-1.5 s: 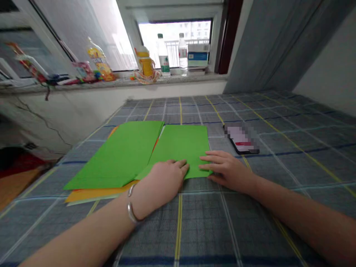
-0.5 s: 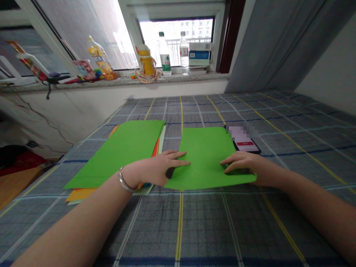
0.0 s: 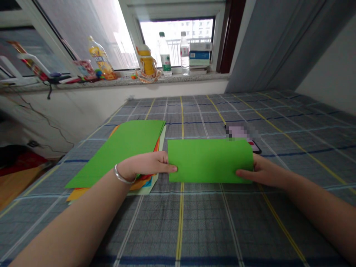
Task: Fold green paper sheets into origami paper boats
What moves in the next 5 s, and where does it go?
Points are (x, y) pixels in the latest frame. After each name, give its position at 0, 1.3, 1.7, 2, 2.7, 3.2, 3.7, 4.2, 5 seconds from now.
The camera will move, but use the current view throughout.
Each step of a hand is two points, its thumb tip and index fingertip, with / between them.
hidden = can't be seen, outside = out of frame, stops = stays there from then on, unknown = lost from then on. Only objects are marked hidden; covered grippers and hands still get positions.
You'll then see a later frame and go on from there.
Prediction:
green paper sheet: (210, 159) (204, 164) (204, 164) (204, 164) (207, 166) (207, 165) (205, 163) (206, 163) (205, 160)
left hand: (178, 174)/(172, 177) (182, 158)/(180, 146) (184, 155)/(179, 147) (183, 149)/(179, 150) (183, 148)/(179, 142) (180, 146)/(181, 142) (177, 144)/(179, 140) stops
right hand: (234, 173)/(226, 171) (224, 158)/(220, 150) (217, 154)/(213, 146) (217, 154)/(213, 143) (224, 147)/(224, 141) (224, 148)/(225, 140) (226, 146)/(228, 140) (229, 143)/(229, 140) (226, 141)/(225, 139)

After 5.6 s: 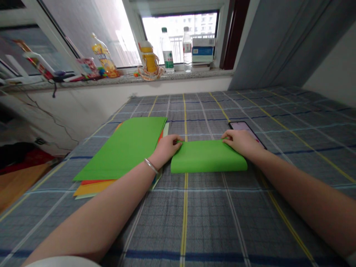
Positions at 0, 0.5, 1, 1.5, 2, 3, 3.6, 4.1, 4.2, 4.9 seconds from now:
left hand: (181, 144)/(183, 143) (181, 145)/(185, 143) (192, 149)/(200, 146) (194, 149)/(198, 148) (201, 153)/(200, 146) (203, 162)/(205, 147) (210, 176)/(208, 148) (208, 183)/(209, 148) (207, 183)/(208, 148) (194, 184)/(196, 149)
right hand: (224, 140)/(222, 139) (226, 140)/(222, 142) (224, 140)/(220, 142) (208, 149)/(201, 146) (207, 159)/(203, 144) (207, 170)/(203, 144) (209, 176)/(199, 146) (211, 181)/(199, 146) (213, 182)/(200, 146) (227, 182)/(213, 148)

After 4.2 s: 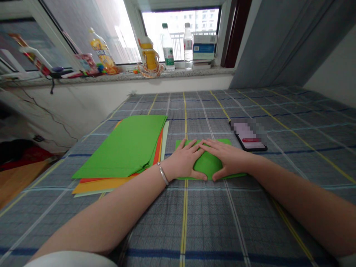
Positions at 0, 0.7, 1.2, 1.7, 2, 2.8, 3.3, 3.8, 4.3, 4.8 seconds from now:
green paper sheet: (207, 159) (208, 160) (207, 160) (206, 159) (206, 159) (206, 160) (206, 159) (207, 155) (207, 156) (202, 151)
left hand: (207, 182)/(208, 147) (194, 183)/(196, 148) (187, 184)/(186, 150) (181, 183)/(181, 150) (181, 182)/(181, 150) (191, 172)/(187, 150) (206, 185)/(204, 175) (207, 178)/(204, 178) (206, 177)/(203, 177) (198, 168)/(195, 169)
right hand: (213, 181)/(200, 145) (227, 181)/(213, 147) (228, 181)/(217, 148) (233, 182)/(225, 149) (234, 182)/(225, 149) (223, 160)/(222, 145) (215, 183)/(213, 173) (214, 174)/(214, 176) (213, 175)/(216, 177) (218, 168)/(221, 171)

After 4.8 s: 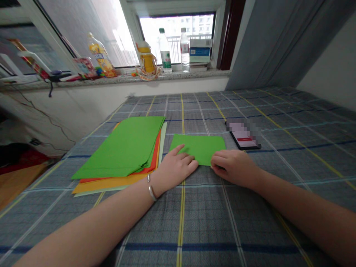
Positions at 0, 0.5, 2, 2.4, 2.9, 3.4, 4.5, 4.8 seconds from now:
left hand: (194, 165)/(192, 166) (191, 163)/(189, 164) (200, 165)/(197, 166) (196, 165)/(194, 165) (184, 161)/(183, 161) (167, 155)/(167, 157) (189, 165)/(189, 164) (187, 163)/(193, 158)
right hand: (213, 165)/(216, 168) (219, 162)/(221, 165) (205, 166)/(208, 168) (211, 167)/(211, 170) (217, 169)/(218, 171) (219, 171)/(219, 173) (225, 150)/(224, 140) (226, 151)/(223, 142)

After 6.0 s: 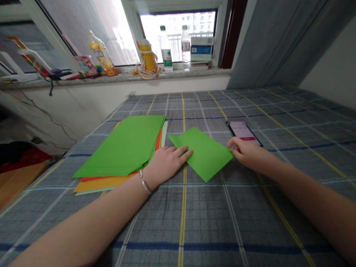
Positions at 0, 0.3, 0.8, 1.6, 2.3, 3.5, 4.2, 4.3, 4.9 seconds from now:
green paper sheet: (202, 151) (202, 151) (203, 153) (207, 158) (210, 153) (212, 158) (210, 160) stops
left hand: (183, 159)/(192, 152) (184, 159)/(189, 151) (187, 161)/(195, 152) (188, 148)/(188, 137) (193, 152)/(191, 148) (190, 148)/(188, 142) (191, 147)/(186, 146) (191, 147)/(187, 146) (193, 149)/(190, 148)
right hand: (233, 149)/(229, 148) (234, 154)/(228, 153) (221, 173)/(212, 168) (233, 172)/(223, 171) (223, 149)/(220, 149) (225, 146)/(220, 143) (221, 147)/(216, 143) (221, 148)/(216, 141) (206, 151)/(201, 146)

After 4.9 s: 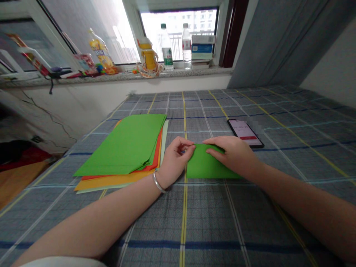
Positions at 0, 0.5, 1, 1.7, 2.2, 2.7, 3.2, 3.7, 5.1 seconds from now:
green paper sheet: (212, 161) (219, 151) (217, 149) (212, 160) (202, 153) (205, 152) (206, 154) (206, 155) (208, 157)
left hand: (195, 148)/(191, 146) (198, 151)/(195, 153) (197, 147)/(194, 143) (198, 149)/(198, 146) (184, 138)/(182, 135) (187, 141)/(186, 139) (186, 146)/(187, 145) (186, 147)/(193, 144) (202, 156)/(202, 149)
right hand: (208, 150)/(202, 144) (219, 135)/(216, 136) (221, 136)/(217, 138) (212, 148)/(206, 148) (216, 143)/(211, 139) (220, 141)/(215, 139) (219, 143)/(214, 141) (218, 144)/(213, 143) (212, 151)/(205, 150)

